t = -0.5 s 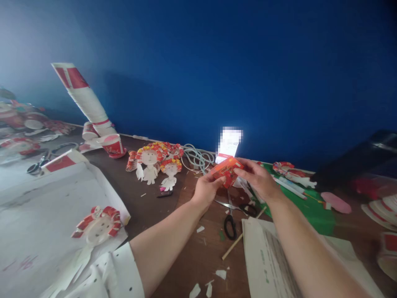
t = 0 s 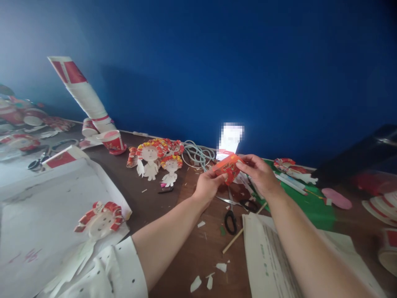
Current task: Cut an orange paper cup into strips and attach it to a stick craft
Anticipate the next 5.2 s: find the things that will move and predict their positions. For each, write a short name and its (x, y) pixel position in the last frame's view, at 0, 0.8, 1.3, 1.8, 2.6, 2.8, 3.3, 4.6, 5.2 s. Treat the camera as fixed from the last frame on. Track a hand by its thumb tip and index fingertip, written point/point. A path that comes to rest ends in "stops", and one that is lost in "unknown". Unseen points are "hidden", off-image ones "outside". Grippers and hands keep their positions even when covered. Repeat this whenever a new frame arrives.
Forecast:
left hand: (230, 173)/(229, 170) (230, 173)/(229, 172) (231, 175)/(228, 177) (225, 167)/(227, 175) (231, 175)/(229, 176) (231, 175)/(229, 177) (231, 175)/(228, 177) (231, 176)/(228, 175) (227, 173)/(226, 170)

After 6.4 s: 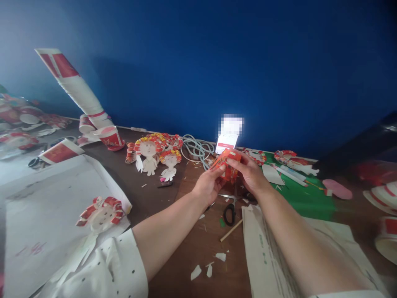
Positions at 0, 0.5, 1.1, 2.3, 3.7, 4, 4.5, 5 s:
right hand: (231, 159)/(228, 150) (232, 160)/(229, 148) (232, 160)/(231, 145) (230, 160)/(227, 152) (235, 155)/(228, 153) (234, 156)/(227, 155) (232, 157)/(227, 155) (245, 148)/(242, 147)

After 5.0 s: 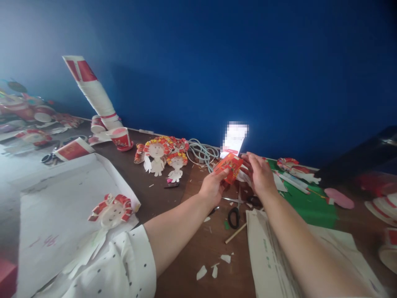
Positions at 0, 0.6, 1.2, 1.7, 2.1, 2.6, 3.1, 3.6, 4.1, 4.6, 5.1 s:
orange paper cup: (230, 168) (232, 168) (243, 171) (246, 172) (247, 174) (267, 170) (252, 173) (247, 174) (251, 171) (239, 167) (233, 166)
left hand: (230, 169)/(230, 166) (232, 169)/(232, 167) (237, 173)/(238, 170) (239, 176)/(239, 174) (243, 179)/(241, 180) (226, 172)/(224, 166) (228, 168)/(229, 169) (234, 169)/(234, 184) (239, 174)/(236, 175) (229, 169)/(227, 171) (223, 168)/(222, 170)
right hand: (250, 154)/(246, 153) (247, 182)/(248, 179) (254, 181)/(247, 178) (251, 184)/(251, 181) (253, 185)/(254, 181) (272, 183)/(274, 181) (261, 186)/(262, 182) (258, 187)/(259, 179) (258, 184)/(257, 180) (254, 188)/(256, 175) (238, 200)/(237, 196)

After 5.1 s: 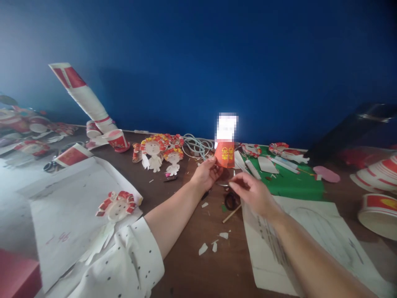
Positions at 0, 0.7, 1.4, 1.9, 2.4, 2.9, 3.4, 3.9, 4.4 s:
orange paper cup: (225, 154) (228, 157) (228, 157) (226, 157) (226, 155) (230, 154) (237, 157) (240, 161) (231, 170)
black-handled scissors: (232, 195) (267, 189) hidden hidden (280, 198) stops
wooden stick: (233, 213) (286, 248) (293, 232) stops
printed white paper sheet: (304, 237) (338, 271) (340, 246) stops
left hand: (216, 158)/(215, 159) (218, 158)/(216, 160) (218, 159)/(217, 160) (219, 158)/(218, 160) (219, 158)/(218, 159) (220, 157)/(219, 158) (226, 160)/(223, 162) (223, 158)/(220, 158) (227, 160)/(230, 157)
right hand: (231, 184)/(231, 181) (265, 199)/(261, 196) unknown

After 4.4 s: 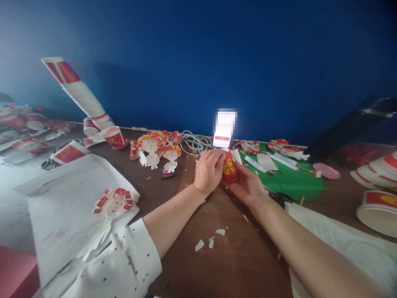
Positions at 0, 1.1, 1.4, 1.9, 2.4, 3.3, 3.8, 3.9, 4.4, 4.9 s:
orange paper cup: (228, 166) (222, 169) (221, 168) (216, 164) (218, 164) (222, 173) (223, 171) (223, 170) (222, 171) (224, 174)
left hand: (224, 157)/(228, 153) (217, 162)/(222, 158) (213, 159)/(217, 156) (210, 158)/(213, 155) (216, 162)/(219, 158) (221, 166)/(224, 164) stops
right hand: (234, 162)/(230, 158) (237, 169)/(229, 163) (235, 171)/(231, 160) (226, 171)/(221, 163) (223, 176)/(219, 166) (227, 172)/(223, 170) (222, 179)/(216, 175) (223, 177)/(218, 171) (229, 172)/(226, 170) (229, 173)/(226, 171)

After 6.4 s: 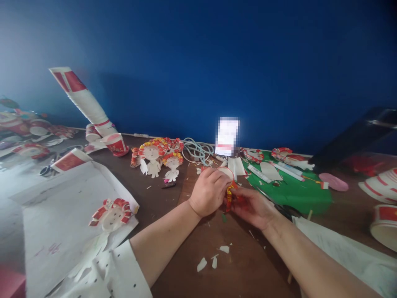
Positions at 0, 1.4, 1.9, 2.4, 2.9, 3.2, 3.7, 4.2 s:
orange paper cup: (230, 187) (230, 183) (230, 184) (232, 186) (234, 189) (233, 189) (229, 194) (228, 195)
left hand: (230, 184)/(232, 184) (233, 187)/(235, 184) (232, 188)/(234, 186) (234, 188)/(236, 185) (236, 193)/(238, 191) (236, 196)/(237, 195) (232, 202)/(232, 201) (228, 205)/(229, 205)
right hand: (231, 190)/(229, 185) (232, 193)/(230, 182) (234, 192)/(231, 180) (240, 192)/(239, 184) (239, 195)/(242, 189) (238, 187)/(239, 185) (231, 181)/(230, 186) (250, 190)/(255, 197)

